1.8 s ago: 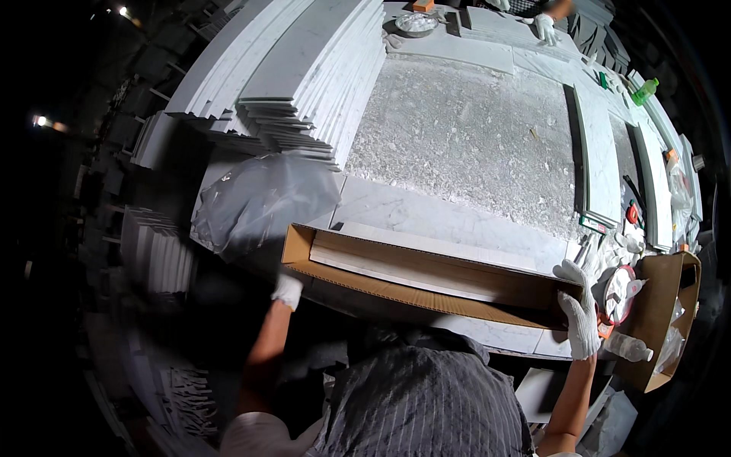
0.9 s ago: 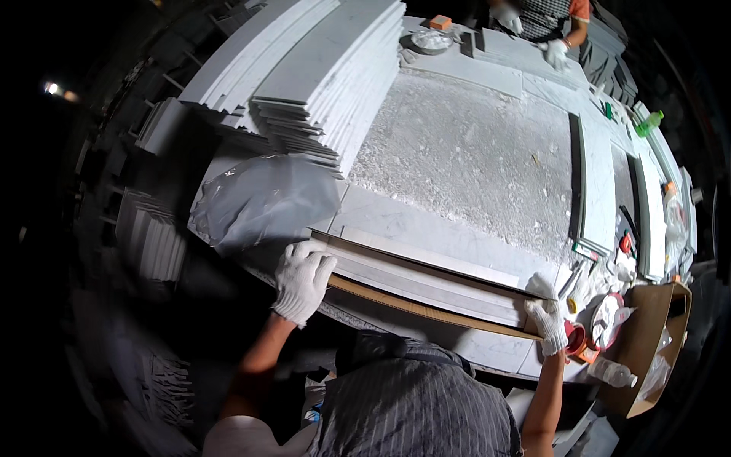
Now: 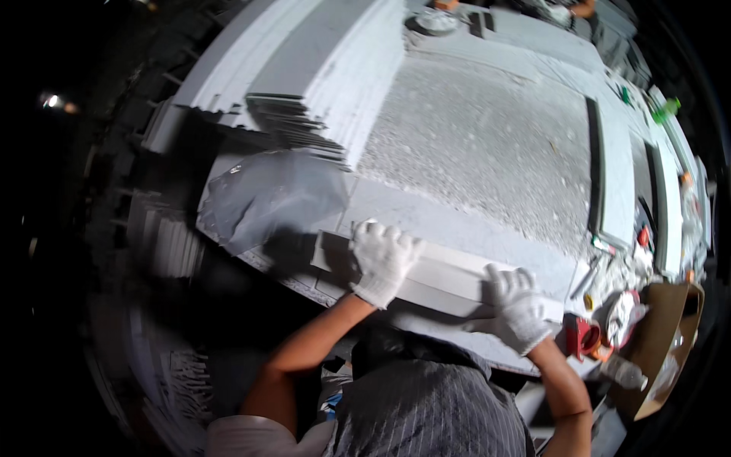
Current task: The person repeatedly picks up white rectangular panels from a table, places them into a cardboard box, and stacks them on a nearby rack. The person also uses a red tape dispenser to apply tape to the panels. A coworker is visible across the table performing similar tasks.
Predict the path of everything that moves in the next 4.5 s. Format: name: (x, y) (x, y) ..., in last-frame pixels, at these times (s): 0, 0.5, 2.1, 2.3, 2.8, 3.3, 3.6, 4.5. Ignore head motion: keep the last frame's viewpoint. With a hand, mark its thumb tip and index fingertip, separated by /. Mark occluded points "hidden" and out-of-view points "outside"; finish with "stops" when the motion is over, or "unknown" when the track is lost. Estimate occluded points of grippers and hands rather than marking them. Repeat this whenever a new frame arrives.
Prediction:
long white cardboard box of panels: (440, 280) (423, 279) (440, 284) (439, 286) (459, 288) (456, 289) (445, 289) (400, 279)
red tape dispenser: (583, 337) (583, 337) (583, 337) (583, 337) (583, 337) (578, 332) (601, 334) (463, 314)
left hand: (416, 236)/(401, 243) (343, 221)/(328, 212) (344, 228)/(332, 213) (399, 241)/(393, 226) (396, 244)/(389, 247) (397, 244)/(389, 247) (400, 243)/(393, 246) (420, 287)/(427, 277)
right hand: (467, 328)/(496, 268) (503, 335)/(525, 280) (536, 306)/(543, 290) (542, 304)/(543, 291) (564, 319)/(575, 307) (567, 345)/(580, 338) (589, 355)/(600, 332) (474, 346)/(474, 319)

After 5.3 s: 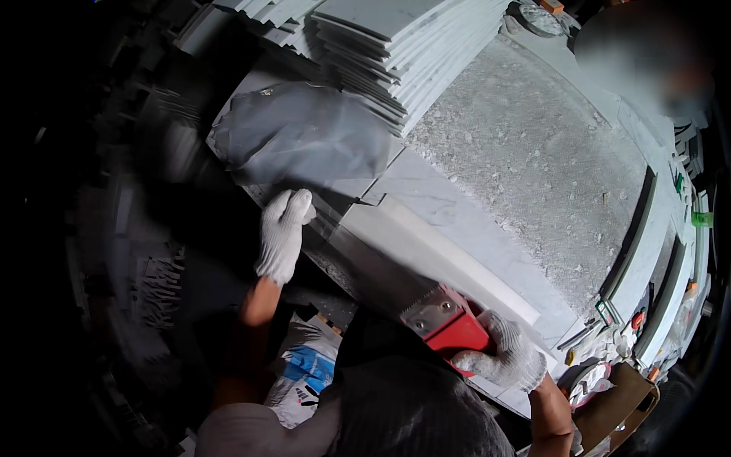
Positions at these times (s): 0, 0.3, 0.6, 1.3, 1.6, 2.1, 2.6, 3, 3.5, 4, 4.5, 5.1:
long white cardboard box of panels: (417, 280) (426, 283) (430, 277) (430, 286) (437, 297) (455, 306) (458, 302) (450, 286) (444, 293) (439, 293) (428, 318) (418, 319)
red tape dispenser: (449, 326) (439, 312) (441, 309) (430, 301) (507, 365) (550, 399) (538, 357) (549, 381) (547, 388) stops
left hand: (306, 192)/(310, 214) (349, 208)/(347, 221) (346, 210)/(348, 203) (372, 219)/(391, 216) (411, 289)/(444, 267) (517, 370)/(545, 347) (526, 375)/(522, 372) (532, 386)/(539, 367) (374, 193)/(375, 186) (363, 200)/(374, 216) (384, 223)/(375, 246) (370, 230)/(367, 242)
right hand: (456, 362)/(470, 340) (441, 349)/(461, 319) (440, 345)/(457, 315) (437, 342)/(453, 309) (522, 395)/(533, 364) (560, 417)/(568, 399) (533, 377)/(546, 375) (553, 387)/(575, 379) (550, 354)/(552, 329) (560, 362)/(549, 340) (529, 347)/(516, 344) (513, 337)/(499, 340)

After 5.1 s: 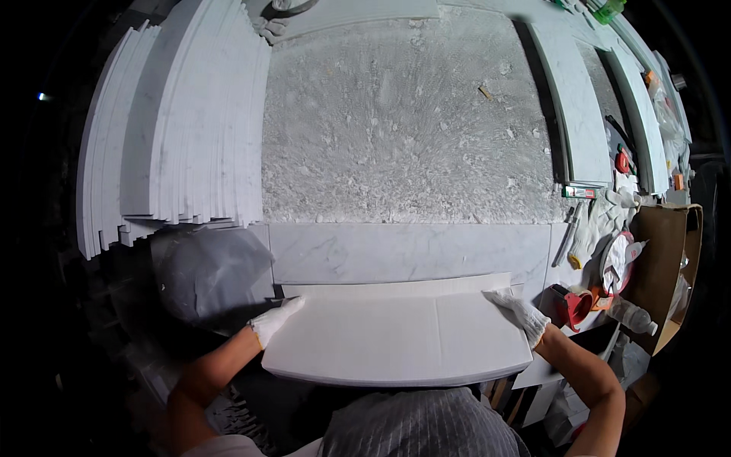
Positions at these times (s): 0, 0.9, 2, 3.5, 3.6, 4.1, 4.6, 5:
long white cardboard box of panels: (397, 337) (397, 323) (403, 342) (411, 354) (409, 353) (409, 353) (407, 354) (403, 348)
left hand: (302, 301)/(312, 308) (286, 333)/(268, 303) (342, 318)/(326, 324) (362, 358)/(340, 320) (363, 352)/(345, 320) (362, 346)/(351, 326) (378, 351)/(370, 330) (393, 373)/(377, 335)
right hand: (492, 296)/(483, 304) (527, 330)/(541, 299) (442, 369)/(456, 327) (471, 384)/(476, 362) (467, 385)/(466, 370) (469, 390)/(459, 392) (470, 387)/(462, 386) (466, 364)/(481, 336)

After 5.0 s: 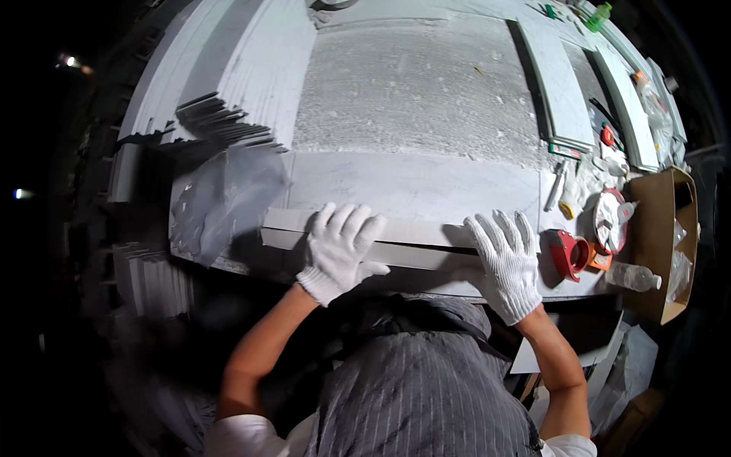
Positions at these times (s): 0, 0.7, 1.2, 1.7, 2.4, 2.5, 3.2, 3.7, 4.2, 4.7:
long white cardboard box of panels: (402, 247) (397, 245) (400, 247) (410, 251) (386, 244) (378, 244) (347, 242) (347, 242) (379, 243) (358, 246)
red tape dispenser: (569, 254) (569, 254) (569, 254) (569, 254) (510, 250) (417, 259) (402, 253) (378, 245) (344, 240) (341, 240)
left hand: (390, 271)/(380, 216) (365, 240)/(355, 204) (291, 203)/(288, 200) (284, 201)/(286, 207) (293, 198)/(289, 201) (295, 200)/(291, 202) (364, 227)/(378, 233) (252, 216)/(261, 224) (286, 222)/(294, 223) (284, 249)/(272, 201)
right hand: (464, 273)/(476, 222) (456, 264)/(459, 219) (488, 282)/(510, 224) (535, 267)/(573, 230) (522, 288)/(523, 227) (439, 294)/(443, 250) (424, 286)/(423, 260) (403, 274)/(409, 250) (377, 267)/(384, 240) (371, 264)/(377, 238)

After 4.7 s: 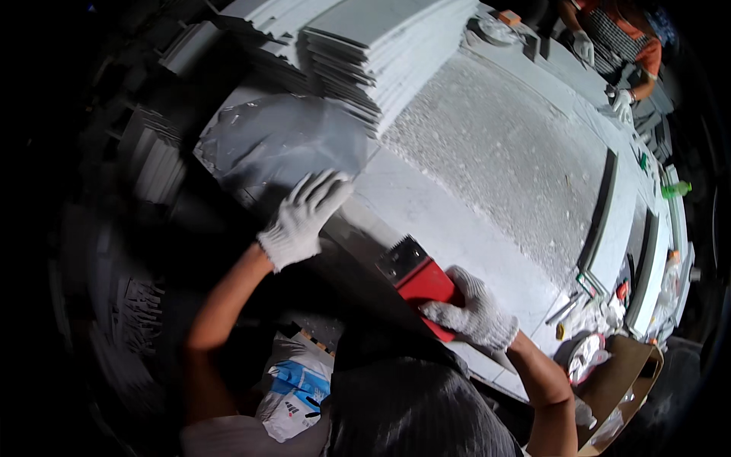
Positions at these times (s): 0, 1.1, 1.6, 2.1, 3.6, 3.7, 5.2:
long white cardboard box of panels: (400, 274) (420, 287) (430, 282) (432, 280) (431, 288) (432, 287) (433, 275)
red tape dispenser: (423, 283) (542, 382) (550, 353) (546, 367) stops
left hand: (324, 233)/(345, 185) (504, 336)/(525, 342) (518, 376)/(520, 356) (344, 183)/(340, 170) (341, 189)/(340, 180) (340, 187)/(340, 181) (380, 200)/(373, 189)
right hand: (425, 311)/(433, 285) (540, 397)/(549, 382) (533, 360)/(545, 361) (528, 330)/(526, 310) (535, 341)/(538, 326) (534, 340)/(539, 326) (520, 321)/(530, 308)

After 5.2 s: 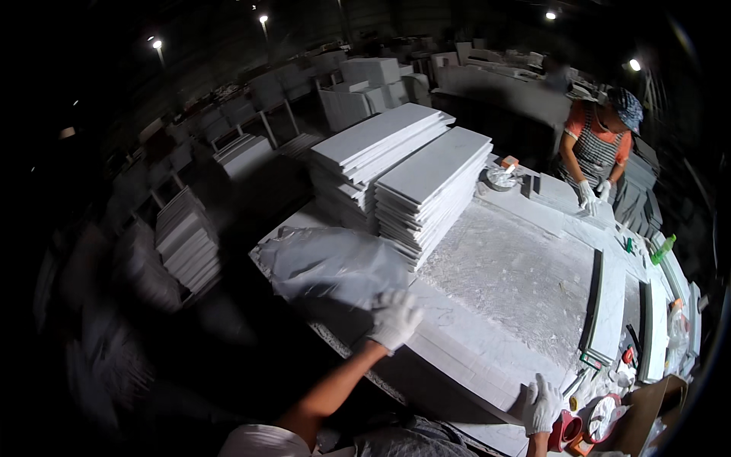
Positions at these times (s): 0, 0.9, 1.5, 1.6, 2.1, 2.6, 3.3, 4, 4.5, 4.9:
long white cardboard box of panels: (457, 366) (460, 375) (455, 372) (456, 372) (453, 374) (452, 378) (450, 373) (441, 390) stops
left hand: (419, 310)/(413, 303) (405, 304)/(403, 309) (401, 299)/(401, 308) (401, 298)/(402, 307) (395, 297)/(397, 304) (391, 297)/(394, 306) (397, 304)/(397, 307) (362, 331)/(369, 331) (373, 334)/(372, 341) (389, 335)/(382, 349)
right hand: (530, 386)/(537, 377) (542, 394)/(546, 388) (541, 392)/(534, 395) (540, 393)/(533, 395) (537, 394)/(530, 396) (540, 393)/(533, 394) (544, 400)/(536, 400) (524, 429)/(521, 421) (529, 423)/(525, 417) (511, 419)/(502, 418)

